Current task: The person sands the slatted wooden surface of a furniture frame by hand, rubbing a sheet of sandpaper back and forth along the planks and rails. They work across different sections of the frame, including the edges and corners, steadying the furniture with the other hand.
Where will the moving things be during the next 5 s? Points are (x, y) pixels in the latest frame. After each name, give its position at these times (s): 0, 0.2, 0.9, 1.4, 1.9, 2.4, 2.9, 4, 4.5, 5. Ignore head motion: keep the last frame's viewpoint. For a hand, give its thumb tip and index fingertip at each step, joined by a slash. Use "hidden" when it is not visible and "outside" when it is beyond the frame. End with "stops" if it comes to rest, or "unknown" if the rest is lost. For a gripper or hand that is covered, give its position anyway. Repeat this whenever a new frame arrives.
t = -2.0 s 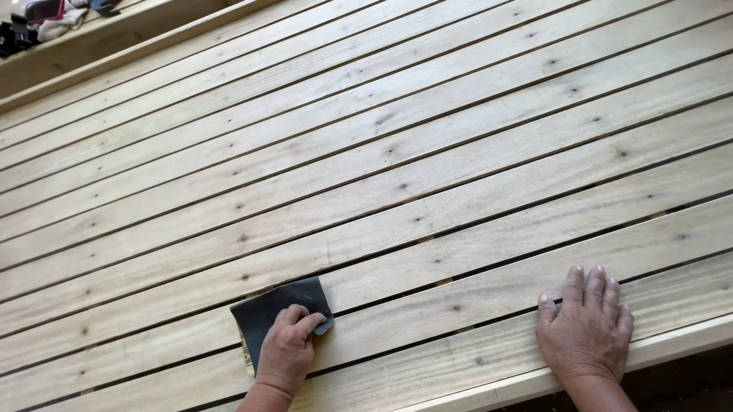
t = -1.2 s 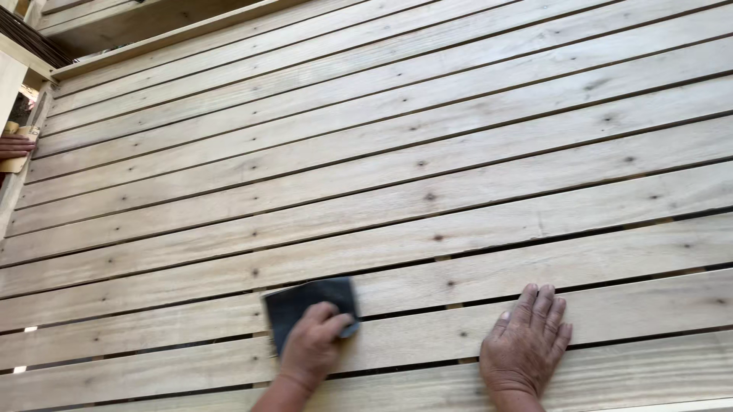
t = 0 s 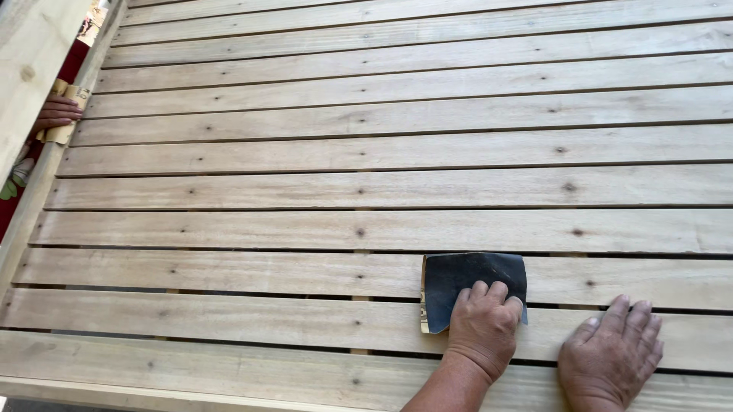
dark sandpaper sheet: (473, 291) (399, 288) (251, 285) (117, 283) (208, 284) (173, 287) (100, 328) (120, 324) (51, 333) (35, 329)
left hand: (506, 313)/(509, 319) (425, 310)/(433, 309) (275, 308)/(277, 308) (146, 298)/(158, 289) (226, 308)/(237, 295) (187, 306)/(202, 296) (109, 351)/(129, 342) (141, 345)/(141, 347) (95, 344)/(101, 341) (75, 329)/(76, 334)
right hand: (591, 315)/(629, 295) (498, 313)/(531, 290) (413, 308)/(442, 281) (420, 305)/(447, 278) (354, 309)/(382, 282) (327, 298)/(359, 277) (330, 297)/(361, 275) (323, 298)/(350, 273) stops

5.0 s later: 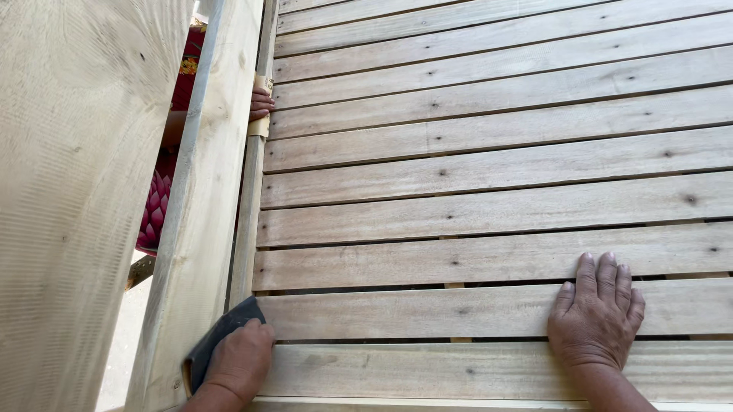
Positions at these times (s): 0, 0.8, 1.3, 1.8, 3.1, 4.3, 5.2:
dark sandpaper sheet: (225, 344) (221, 346) (243, 339) (285, 332) (638, 317) (682, 317) (724, 320)
left hand: (262, 341)/(262, 347) (259, 352)/(272, 348) (291, 351)/(300, 345) (304, 351)/(323, 335) (694, 355)/(687, 351) (720, 354)/outside outside
right hand: (567, 285)/(592, 255) (559, 284)/(584, 253) (556, 286)/(577, 255) (559, 286)/(578, 254) outside/(726, 273) outside outside

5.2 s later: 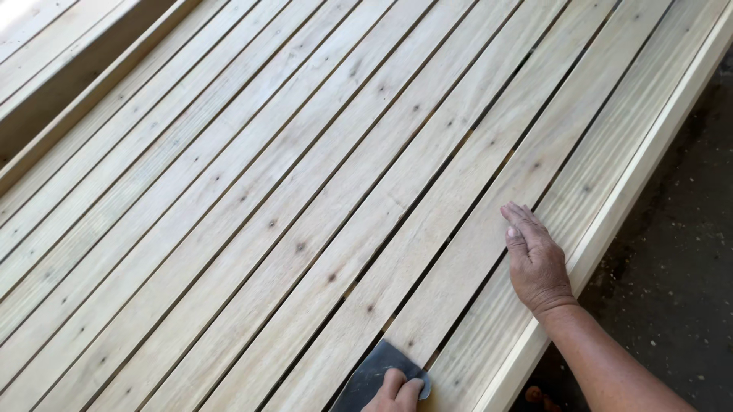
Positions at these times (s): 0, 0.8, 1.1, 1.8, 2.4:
dark sandpaper sheet: (379, 388) (460, 262) (483, 222) (536, 157) (576, 102)
left hand: (418, 392)/(420, 378) (496, 266)/(503, 254) (516, 225)/(526, 208) (579, 161)/(580, 148) (607, 113)/(614, 100)
right hand: (509, 226)/(502, 207) (564, 140)/(555, 126) (571, 122)/(557, 111) (618, 73)/(602, 66) (670, 35)/(661, 30)

